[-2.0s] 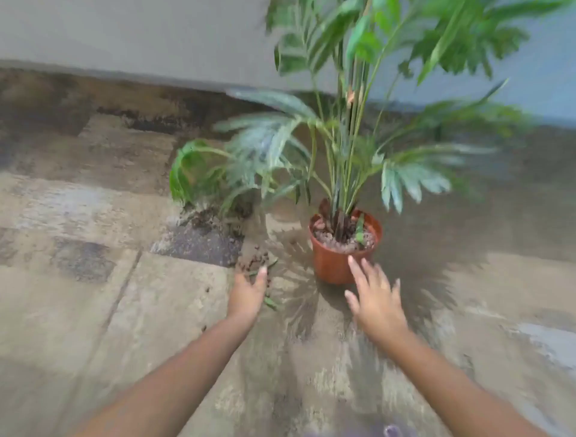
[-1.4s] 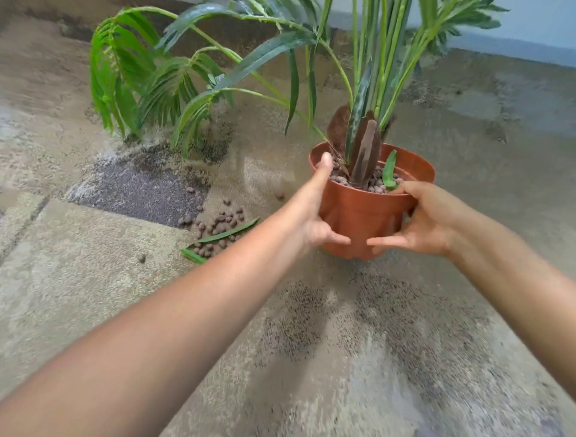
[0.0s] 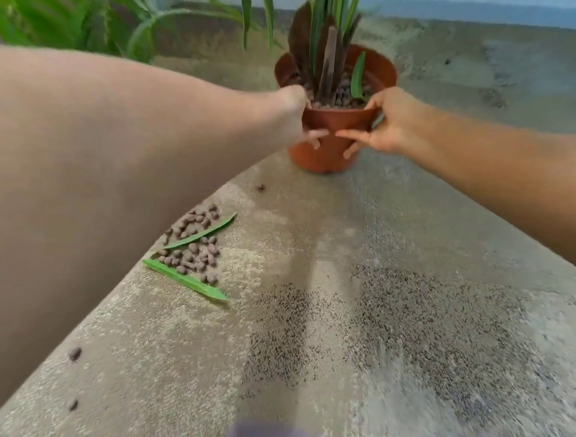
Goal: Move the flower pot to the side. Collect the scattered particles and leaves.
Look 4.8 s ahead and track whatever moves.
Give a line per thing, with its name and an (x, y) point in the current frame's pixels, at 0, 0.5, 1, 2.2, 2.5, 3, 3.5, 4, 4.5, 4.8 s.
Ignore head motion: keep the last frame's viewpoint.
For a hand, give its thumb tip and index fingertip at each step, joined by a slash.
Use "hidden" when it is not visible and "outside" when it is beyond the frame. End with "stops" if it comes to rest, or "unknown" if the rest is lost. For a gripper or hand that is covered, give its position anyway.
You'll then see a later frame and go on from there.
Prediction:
orange flower pot with palm plant: (331, 119) (326, 108) stops
right hand: (362, 120)/(362, 107) (349, 108)/(349, 107) (313, 152)/(303, 165) outside/(61, 397) outside/(57, 393) (97, 419)/(90, 372) (194, 334)/(193, 290) (255, 240)/(259, 202) (241, 211)/(240, 186) (271, 184)/(272, 161)

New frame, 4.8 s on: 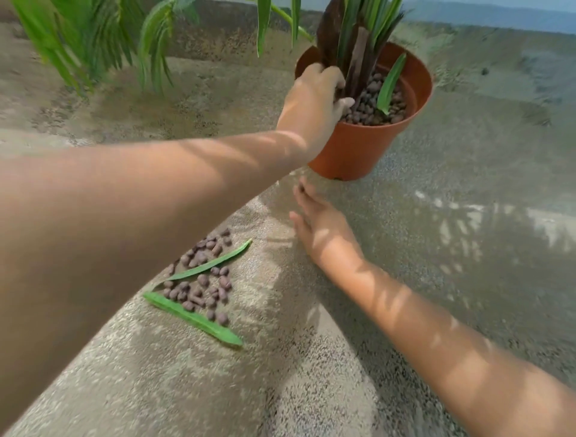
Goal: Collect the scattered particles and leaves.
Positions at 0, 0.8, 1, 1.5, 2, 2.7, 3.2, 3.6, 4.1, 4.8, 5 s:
wide bright green leaf: (193, 319) (193, 319) (193, 319) (193, 319) (187, 316) (199, 271) (192, 265) (186, 255) stops
thin dark green leaf: (209, 265) (209, 265) (209, 265) (209, 265) (209, 265) (189, 260) (200, 254) (157, 232) stops
bunch of brown clay pebbles: (200, 278) (200, 278) (200, 278) (200, 278) (200, 278) (200, 261) (209, 273) stops
left hand: (354, 46)/(343, 35) (196, 204)/(189, 173) (105, 248)/(111, 233) (99, 246)/(111, 217) (144, 302)/(159, 287) (174, 278)/(153, 226) (183, 261)/(191, 240) (204, 279)/(181, 226) (203, 284)/(181, 230) (202, 249)/(185, 210) (187, 257)/(169, 224)
right hand: (293, 208)/(294, 180) (345, 152)/(381, 98) (343, 162)/(373, 96) (241, 297)/(248, 271) (199, 349)/(212, 293) (238, 270)/(235, 253) (224, 282)/(208, 252) (190, 199)/(183, 174) (154, 204)/(152, 188) (200, 232)/(193, 214) (199, 237)/(193, 219)

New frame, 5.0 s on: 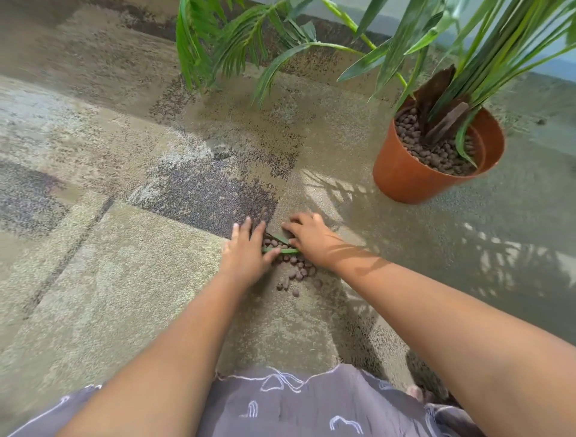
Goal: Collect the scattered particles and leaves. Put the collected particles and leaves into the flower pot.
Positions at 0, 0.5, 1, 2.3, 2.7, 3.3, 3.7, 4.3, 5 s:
wide bright green leaf: (284, 250) (287, 256) (282, 243) (434, 148) stops
thin dark green leaf: (277, 239) (297, 245) (315, 219) hidden hidden (461, 135) stops
left hand: (277, 249)/(262, 219) (270, 256)/(271, 251) (262, 259)/(263, 254) unknown
right hand: (290, 235)/(282, 219) (297, 237)/(294, 234) (311, 218)/(312, 215) unknown

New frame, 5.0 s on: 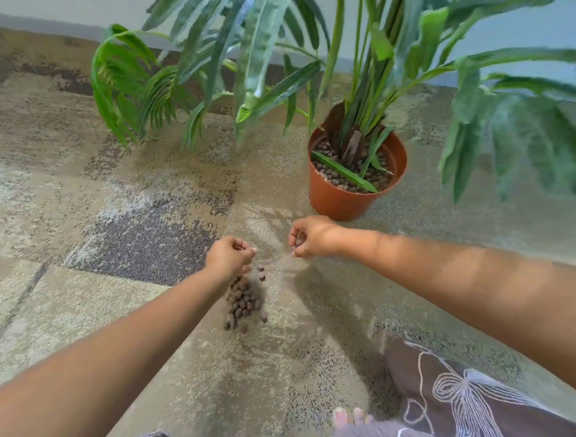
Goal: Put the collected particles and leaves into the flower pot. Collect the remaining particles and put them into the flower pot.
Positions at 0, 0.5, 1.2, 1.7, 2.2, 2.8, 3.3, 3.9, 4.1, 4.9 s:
bunch of brown clay pebbles: (242, 300) (242, 300) (242, 300) (242, 299) (245, 302) (249, 292) (252, 284) (251, 291) stops

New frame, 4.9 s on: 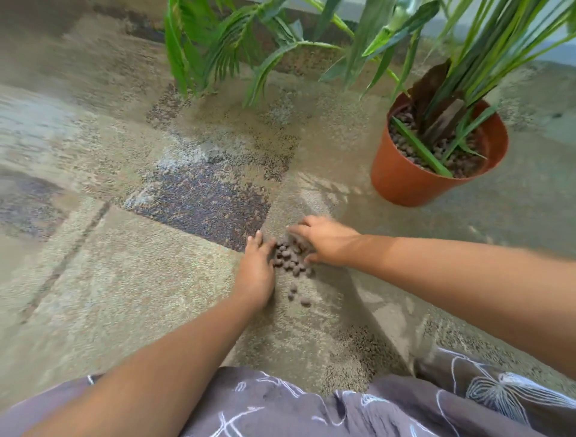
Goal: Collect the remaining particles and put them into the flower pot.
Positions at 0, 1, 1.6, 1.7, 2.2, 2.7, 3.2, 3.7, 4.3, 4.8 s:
bunch of brown clay pebbles: (290, 259) (290, 259) (290, 259) (290, 259) (290, 259) (290, 259) (290, 259) (301, 280) (301, 269) (338, 220)
left hand: (270, 258)/(273, 234) (279, 263)/(283, 259) (282, 263)/(281, 259) (282, 263)/(280, 260) (353, 199)/(349, 197) (438, 110)/(422, 109) (293, 264)/(296, 230) (297, 282)/(298, 271) (293, 269)/(291, 266) (332, 216)/(332, 216)
right hand: (307, 258)/(288, 228) (315, 243)/(307, 237) (317, 243)/(315, 241) (321, 243)/(320, 241) (356, 197)/(354, 191) (441, 138)/(447, 121) (343, 223)/(330, 202) (312, 284)/(293, 255) (316, 262)/(312, 259) (344, 227)/(339, 219)

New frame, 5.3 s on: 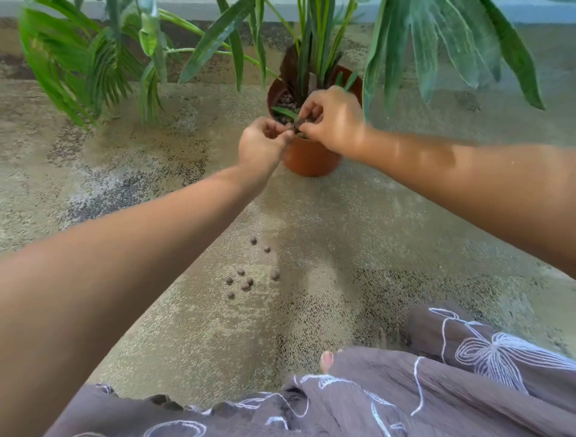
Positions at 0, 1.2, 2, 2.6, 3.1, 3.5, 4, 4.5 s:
bunch of brown clay pebbles: (295, 129) (252, 279) (252, 279) (252, 279) (252, 279) (251, 280) (268, 281) (287, 137)
left hand: (288, 131)/(287, 131) (233, 290)/(231, 273) (228, 261)/(228, 259) (290, 101)/(275, 90) (250, 296)/(249, 261) (244, 285)/(242, 275) (256, 282)/(255, 280) (277, 130)/(271, 132)
right hand: (302, 121)/(305, 114) (262, 247)/(253, 243) (275, 223)/(270, 223) (313, 112)/(325, 89) (274, 264)/(266, 257) (251, 285)/(241, 274) (280, 279)/(273, 277) (304, 140)/(302, 131)

